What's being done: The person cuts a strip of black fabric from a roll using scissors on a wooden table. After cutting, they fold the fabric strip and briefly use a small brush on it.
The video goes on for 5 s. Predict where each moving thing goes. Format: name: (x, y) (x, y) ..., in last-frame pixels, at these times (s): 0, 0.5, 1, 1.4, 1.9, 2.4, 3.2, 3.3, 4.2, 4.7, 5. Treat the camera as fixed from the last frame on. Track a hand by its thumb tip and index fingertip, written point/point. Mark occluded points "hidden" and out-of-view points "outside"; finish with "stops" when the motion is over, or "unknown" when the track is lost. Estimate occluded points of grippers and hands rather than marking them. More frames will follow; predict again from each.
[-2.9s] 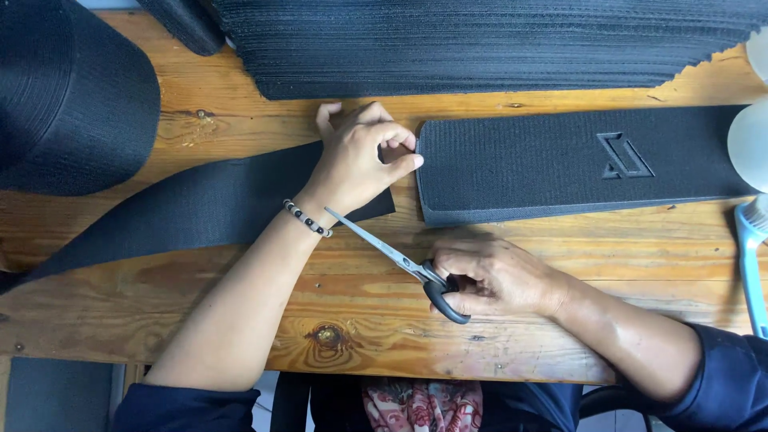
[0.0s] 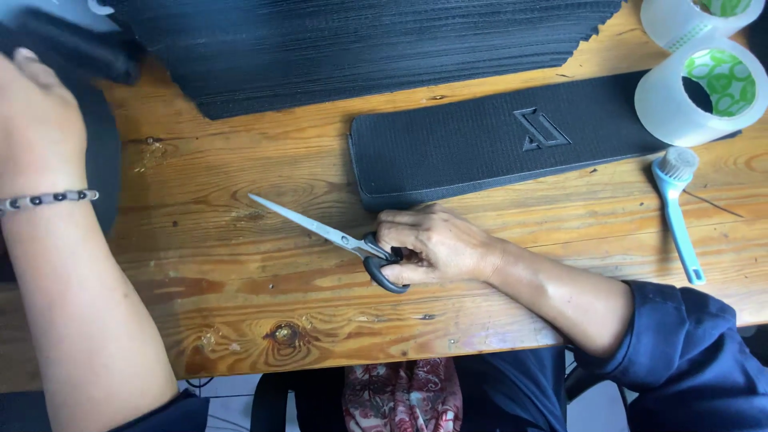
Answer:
black-handled scissors: (346, 242) (363, 235) (368, 226) (377, 205) (494, 69) (548, 58) (555, 85) stops
black fabric strip with logo: (528, 134) (528, 134) (539, 136) (419, 142) (385, 153) (372, 158) (376, 161) (375, 162) (369, 178) (359, 197) (357, 207)
plain black fabric strip: (528, 178) (475, 186) (422, 194) (380, 201) (387, 196) (370, 204) (378, 202) (376, 204) (368, 223) (366, 242) (365, 250)
clear tape roll with green core: (701, 92) (701, 92) (701, 92) (574, 114) (531, 126) (531, 126) (528, 131) (538, 124) (623, 92) stops
small light blue brush: (677, 210) (677, 210) (677, 210) (677, 210) (677, 210) (677, 210) (677, 210) (677, 210) (677, 210) (688, 179) (692, 169)
right hand: (379, 273)/(395, 256) (384, 278)/(401, 256) (391, 267)/(399, 246) (400, 241)/(411, 216) (538, 98)/(554, 49) (592, 79)/(608, 50) (547, 96)/(556, 87) (564, 90)/(573, 76) (450, 170)/(454, 131) (559, 153)/(574, 120) (693, 198)/(707, 148)

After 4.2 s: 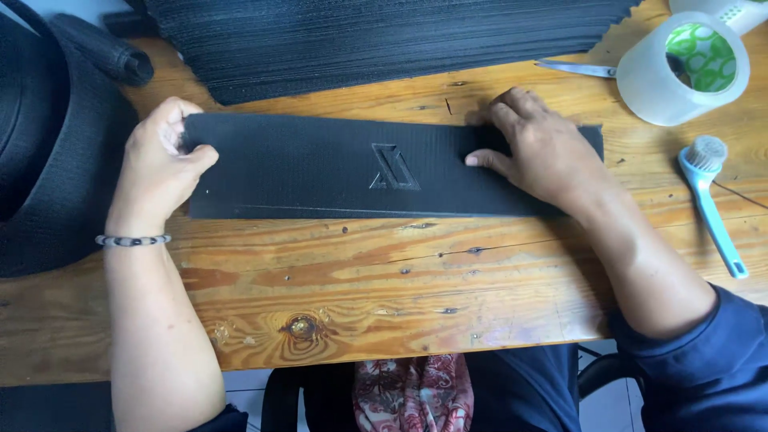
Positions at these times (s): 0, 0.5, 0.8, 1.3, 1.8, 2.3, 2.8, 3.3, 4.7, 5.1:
black fabric strip with logo: (394, 166) (383, 185) (379, 196) (371, 205) (367, 222) (351, 135) (281, 136) (285, 143) (311, 145) (321, 145)
plain black fabric strip: (384, 215) (382, 234) (378, 244) (371, 253) (321, 267) (255, 247) (291, 214) (334, 62) (296, 212) (291, 213)
small light blue brush: (709, 199) (720, 171) (725, 160) (453, 143) (510, 102) (506, 170) (502, 232) (492, 203) (675, 102) (598, 121)
left hand: (200, 152)/(205, 129) (361, 205)/(363, 148) (360, 220)/(363, 143) (356, 226)/(357, 157) (348, 241)/(361, 176) (270, 177)/(244, 132) (261, 143)/(255, 92) (232, 132)/(241, 85) (261, 132)/(262, 97) (260, 134)/(260, 99)
right hand: (471, 160)/(475, 119) (587, 142)/(605, 107) (717, 191)/(735, 140) (470, 147)/(442, 125) (505, 118)/(497, 86) (609, 75)/(603, 29) (535, 205)/(504, 219) (520, 193)/(491, 194) (685, 36)/(676, 54) (609, 68)/(607, 86)

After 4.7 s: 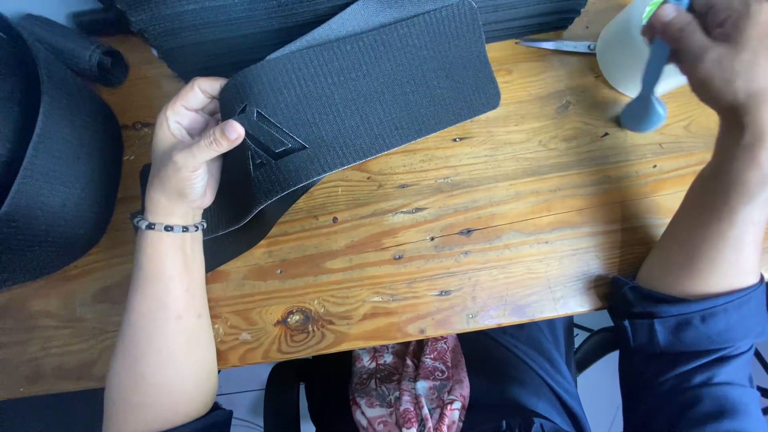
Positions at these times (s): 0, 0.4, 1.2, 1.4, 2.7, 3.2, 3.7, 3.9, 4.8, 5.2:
black fabric strip with logo: (288, 132) (291, 133) (303, 149) (329, 176) (346, 165) (397, 141) (409, 120) (408, 94) (415, 105) (438, 140)
plain black fabric strip: (282, 206) (277, 208) (286, 222) (386, 114) (409, 97) (328, 206) (425, 83) (422, 45) (413, 67) (452, 109)
small light blue brush: (652, 78) (581, 99) (589, 108) (597, 72) hidden hidden (512, 61) stops
left hand: (240, 127)/(239, 91) (240, 128)/(237, 93) (271, 144)/(264, 109) (311, 170)/(307, 135) (336, 157)/(318, 120) (257, 179)/(237, 134) (225, 146)/(202, 131) (229, 130)/(206, 110) (220, 102)/(208, 90) (254, 118)/(249, 109)
right hand: (657, 11)/(649, 29) (584, 44)/(583, 63) (617, 46)/(615, 45) outside/(648, 38) (539, 108)/(533, 106) (621, 58)/(621, 38) (647, 84)/(668, 59) (645, 74)/(659, 37) (612, 84)/(634, 85) (512, 136)/(524, 76)

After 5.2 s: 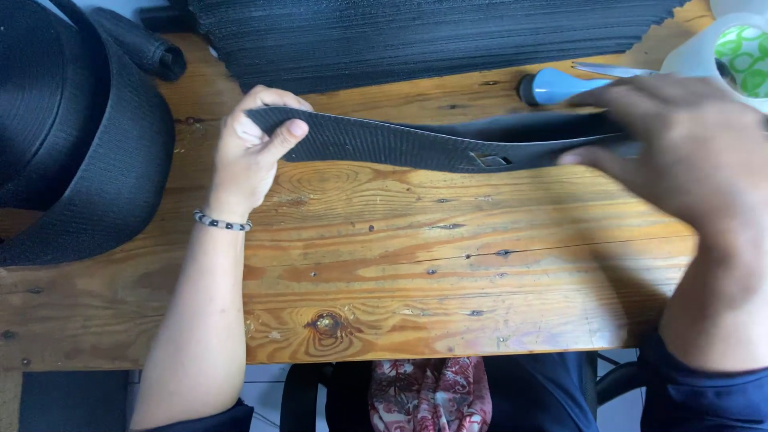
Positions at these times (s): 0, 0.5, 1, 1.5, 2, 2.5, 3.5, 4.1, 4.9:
black fabric strip with logo: (486, 156) (515, 128) (516, 126) (514, 125) (513, 125) (472, 117) (408, 141) (380, 125) (382, 121)
plain black fabric strip: (504, 126) hidden hidden hidden hidden (702, 117) (413, 117) hidden hidden
left hand: (306, 122)/(301, 112) (310, 121)/(295, 116) (311, 121)/(291, 120) (308, 118)/(288, 120) (308, 118)/(287, 125) (266, 101)/(246, 113) (327, 123)/(302, 125) (289, 116)/(259, 119) (288, 115)/(257, 112)
right hand: (562, 157)/(582, 97) (570, 129)/(612, 127) (568, 127)/(619, 129) (566, 123)/(615, 127) (563, 120)/(606, 122) (516, 114)/(565, 113) (523, 139)/(549, 129) (604, 122)/(621, 119) (604, 119)/(620, 115)

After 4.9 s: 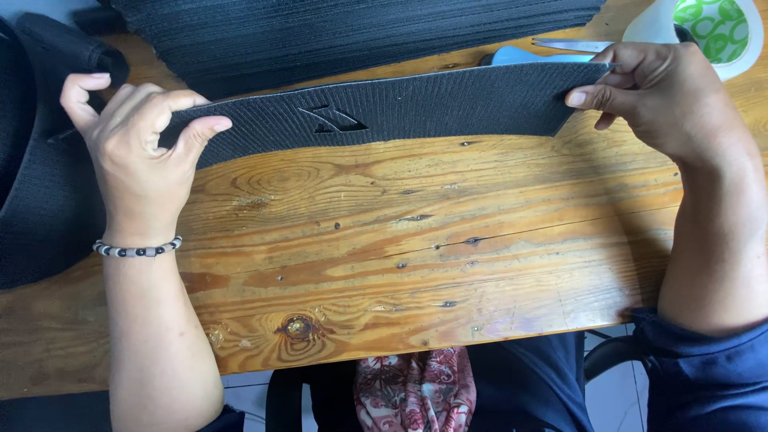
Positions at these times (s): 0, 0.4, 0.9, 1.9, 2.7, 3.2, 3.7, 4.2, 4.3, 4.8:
black fabric strip with logo: (338, 116) (337, 116) (338, 116) (435, 82) (431, 86) (399, 147) (391, 117) (395, 108) (395, 107) (390, 141)
left hand: (236, 117)/(204, 116) (240, 114)/(206, 115) (237, 114)/(206, 114) (219, 123)/(196, 132) (207, 116)/(192, 117) (191, 164)/(184, 170) (171, 131)/(158, 142) (168, 124)/(149, 134) (168, 123)/(149, 136) (164, 162)/(146, 171)
right hand: (569, 99)/(585, 93) (572, 97)/(582, 88) (573, 98)/(589, 91) (681, 45)/(678, 19) (676, 52)/(672, 29) (617, 115)/(649, 119) (628, 90)/(654, 93) (643, 76)/(658, 69) (643, 74)/(660, 66) (619, 111)/(643, 116)

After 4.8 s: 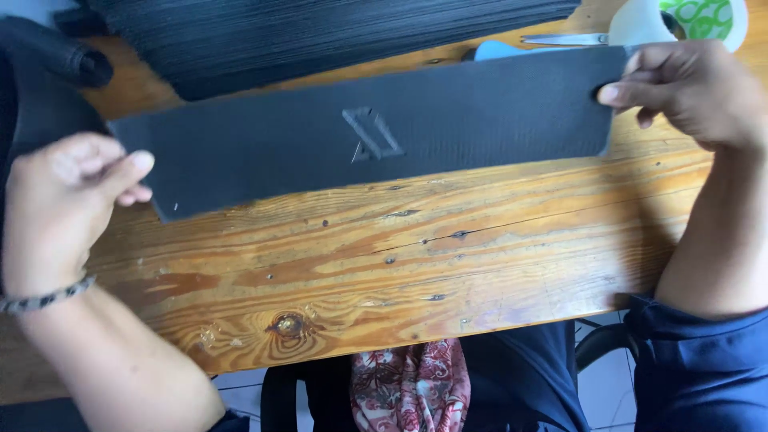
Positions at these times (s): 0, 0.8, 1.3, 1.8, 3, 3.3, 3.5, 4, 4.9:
black fabric strip with logo: (374, 131) (405, 124) (416, 99) (411, 101) (409, 98) (408, 99) (408, 97) (358, 172) (341, 215)
left hand: (148, 157)/(130, 166) (185, 145)/(173, 149) (182, 114)/(163, 125) (179, 118)/(163, 127) (183, 128)/(166, 137) (186, 129)/(165, 138) (183, 132)/(162, 138) (149, 211)/(136, 211) (142, 268)/(126, 263)
right hand: (601, 97)/(624, 101) (619, 88)/(647, 91) (656, 73)/(656, 51) (652, 72)/(651, 54) (657, 64)/(659, 49) (656, 66)/(660, 49) (655, 63)/(661, 44) (569, 119)/(590, 121) (531, 144)/(554, 139)

